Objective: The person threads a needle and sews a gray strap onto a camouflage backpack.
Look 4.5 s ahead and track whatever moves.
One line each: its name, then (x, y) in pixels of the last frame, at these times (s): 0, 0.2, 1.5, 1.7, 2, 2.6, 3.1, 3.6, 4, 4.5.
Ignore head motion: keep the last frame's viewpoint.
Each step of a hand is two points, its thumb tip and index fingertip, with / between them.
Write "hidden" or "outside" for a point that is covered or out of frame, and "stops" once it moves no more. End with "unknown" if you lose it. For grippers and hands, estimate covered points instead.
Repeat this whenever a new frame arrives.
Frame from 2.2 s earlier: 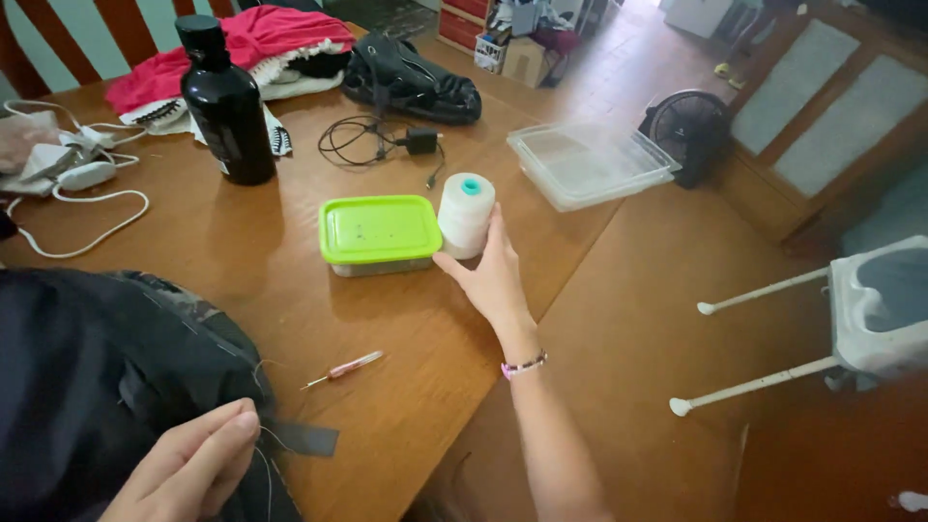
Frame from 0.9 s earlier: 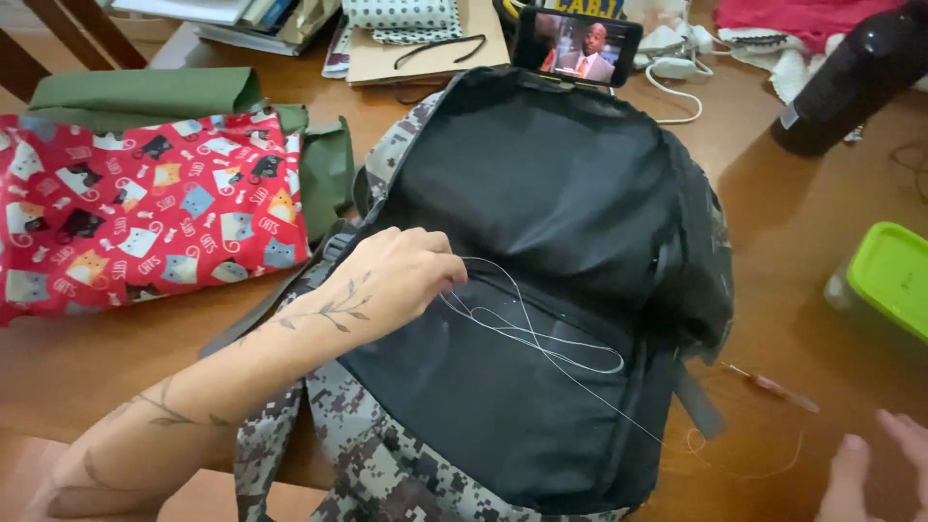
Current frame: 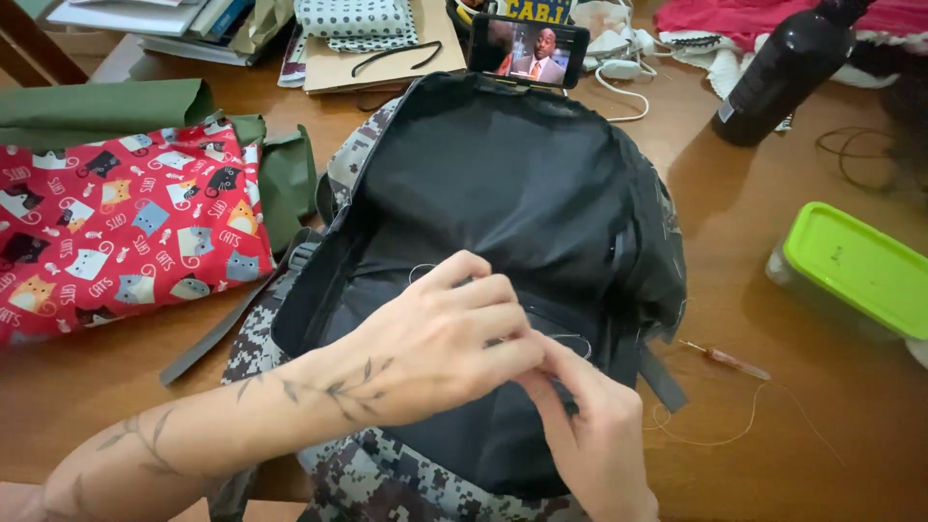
needle with white thread: (558, 342) (520, 349) (670, 413) (637, 395) (612, 416) (617, 332) (554, 333) (538, 355) (506, 368) (517, 369)
left hand: (534, 342)/(519, 349) (581, 384)/(584, 316) (609, 334)/(658, 386) (563, 280)/(627, 358) (559, 339)/(572, 321) (480, 252)/(481, 264) (411, 215)/(413, 225) (432, 231)/(432, 250) (445, 271)/(443, 281) (436, 270)/(429, 277)
right hand: (525, 372)/(528, 342) (563, 370)/(542, 366) outside outside outside outside (901, 404)/outside (848, 398)/(807, 401) (666, 422)/(628, 420) (654, 411)/(643, 395)

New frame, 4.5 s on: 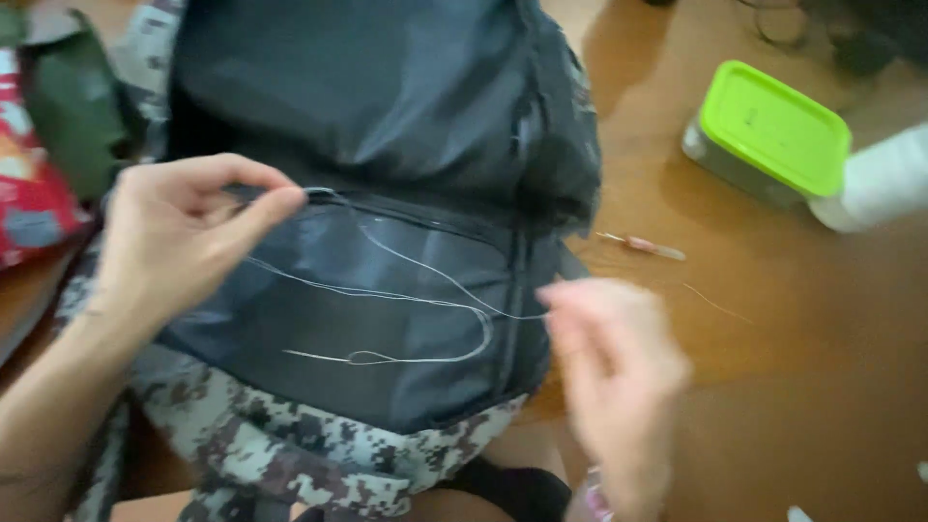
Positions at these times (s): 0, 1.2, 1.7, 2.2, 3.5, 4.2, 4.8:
needle with white thread: (413, 297) (322, 238) (409, 298) (432, 309) (417, 326) (412, 328) (396, 319)
left hand: (297, 192)/(291, 202) (540, 319)/(569, 261) (433, 250)/(431, 268) (441, 266)/(433, 297) (444, 309)/(450, 294) (444, 305)/(456, 296) (428, 310)/(432, 314)
right hand: (567, 316)/(555, 302) (549, 311)/(537, 304) (498, 288)/(502, 267) (475, 271)/(468, 277) (477, 293)/(465, 300) (482, 286)/(469, 306) (500, 285)/(477, 289)

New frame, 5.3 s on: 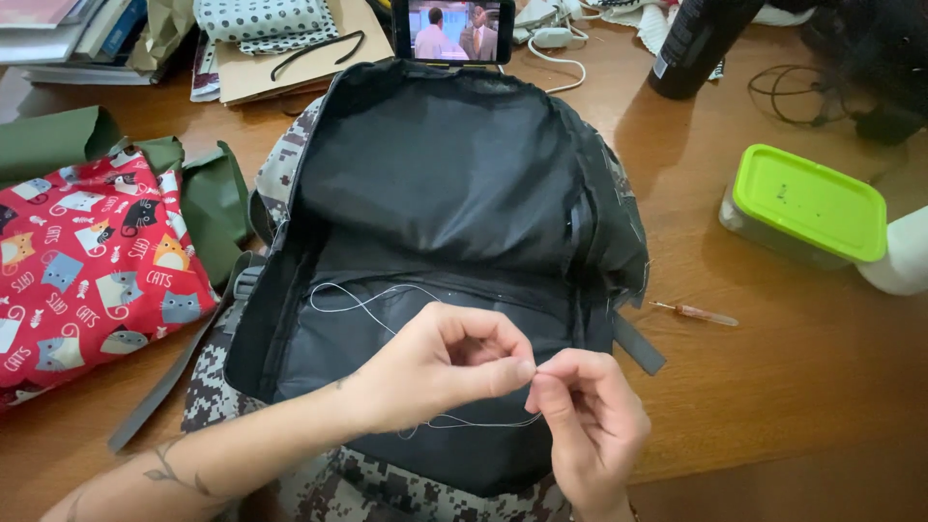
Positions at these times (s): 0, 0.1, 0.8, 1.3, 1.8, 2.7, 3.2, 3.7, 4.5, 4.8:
needle with white thread: (500, 413) (500, 413) (483, 360) (502, 414) (479, 357) (479, 359) (514, 391) (508, 414) (537, 382) (541, 379)
left hand: (531, 371)/(524, 384) (530, 375)/(522, 385) (503, 384)/(517, 383) (529, 398)/(537, 404) (508, 392)/(507, 390) (507, 392)/(517, 394) (529, 399)/(533, 407) (533, 387)/(539, 385) (529, 373)/(532, 366) (527, 370)/(526, 369)
right hand: (545, 378)/(542, 378) (548, 373)/(543, 376) (551, 367)/(537, 378) (547, 422)/(565, 380) (552, 368)/(542, 378) (550, 389)/(544, 396) (589, 387)/(568, 369) (546, 392)/(547, 394) (577, 365)/(571, 369) (610, 369)/(609, 370)

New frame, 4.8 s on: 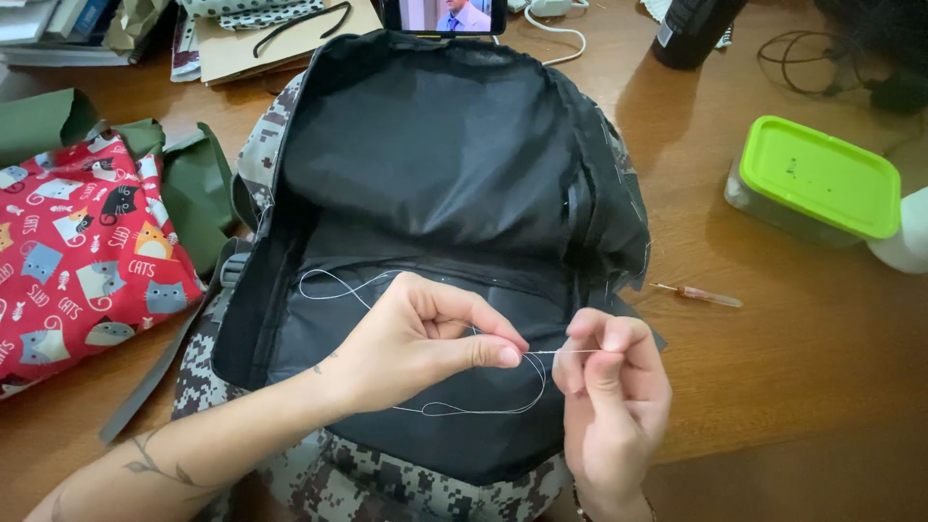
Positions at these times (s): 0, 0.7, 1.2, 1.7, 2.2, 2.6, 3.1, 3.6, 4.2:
needle with white thread: (534, 365) (516, 377) (527, 375) (529, 366) (533, 367) (486, 369) (454, 355) (472, 349) (594, 355)
left hand: (519, 356)/(518, 355) (509, 343)/(500, 371) (510, 355)/(497, 386) (520, 360)/(533, 346) (529, 368)/(524, 371) (501, 328)/(520, 290) (448, 347)/(442, 338) (453, 332)/(451, 331) (484, 324)/(488, 324)
right hand: (605, 354)/(604, 355) (522, 373)/(528, 366) (536, 358)/(539, 373) (563, 356)/(556, 356) (564, 356)/(562, 360) (642, 330)/(642, 337) (443, 418)/(444, 376) (571, 362)/(568, 360) outside/(923, 368)

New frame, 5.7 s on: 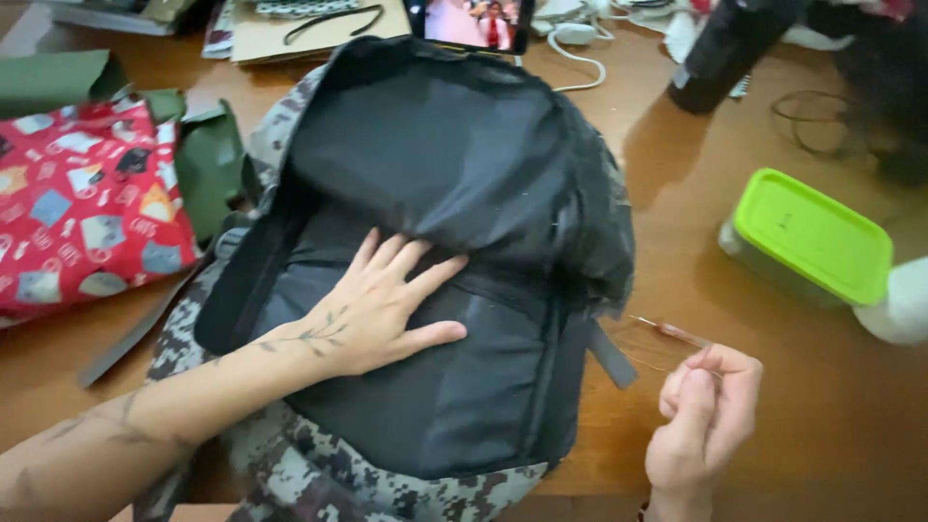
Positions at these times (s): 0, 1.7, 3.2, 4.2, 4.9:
camouflage backpack: (420, 283) (409, 271) (423, 258) (422, 263) (416, 256)
needle with white thread: (652, 370) hidden (659, 362) (649, 401) (650, 401)
left hand: (460, 332)/(463, 259) (204, 239)/(207, 236) (305, 292)/(369, 308) (210, 367)/(240, 363) (219, 352)/(264, 322)

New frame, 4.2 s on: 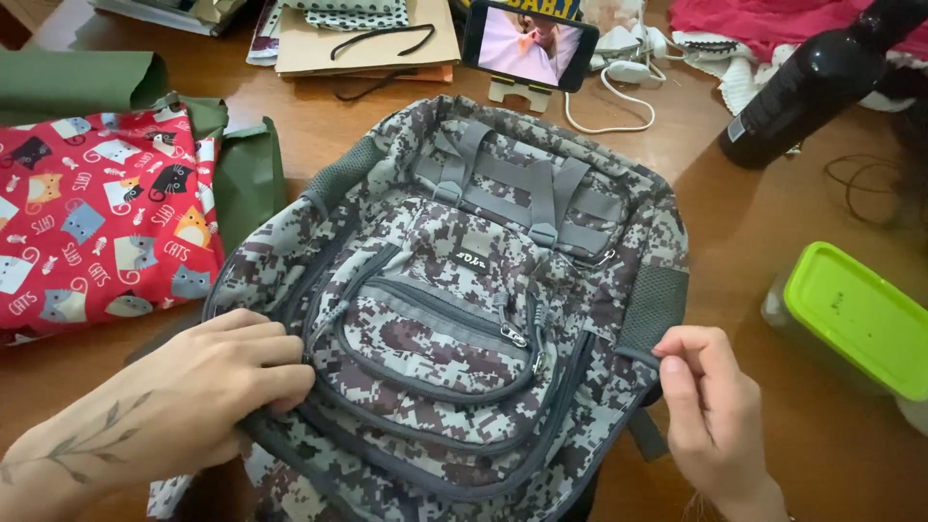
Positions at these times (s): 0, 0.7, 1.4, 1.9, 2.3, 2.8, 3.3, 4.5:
camouflage backpack: (457, 312) (456, 313) (446, 311) (446, 311) (441, 319) (442, 335) (464, 328) (454, 300)
needle with white thread: (693, 502) (694, 503) (705, 471) (701, 435) (695, 433) (696, 442) (643, 429) (702, 410)
left hand: (233, 411)/(266, 413) (248, 407)/(300, 386) (310, 435)/(404, 394) (282, 458)/(378, 401) (313, 426)/(308, 428) (280, 385)/(271, 406) (429, 382)/(457, 321) (416, 169)/(380, 107)
right hand: (672, 362)/(659, 357) (674, 360)/(663, 355) (703, 305)/(681, 296) (710, 247)/(708, 281) (663, 280)/(697, 287) (547, 398)/(583, 407) (678, 181)/(699, 210) (656, 242)/(696, 262)

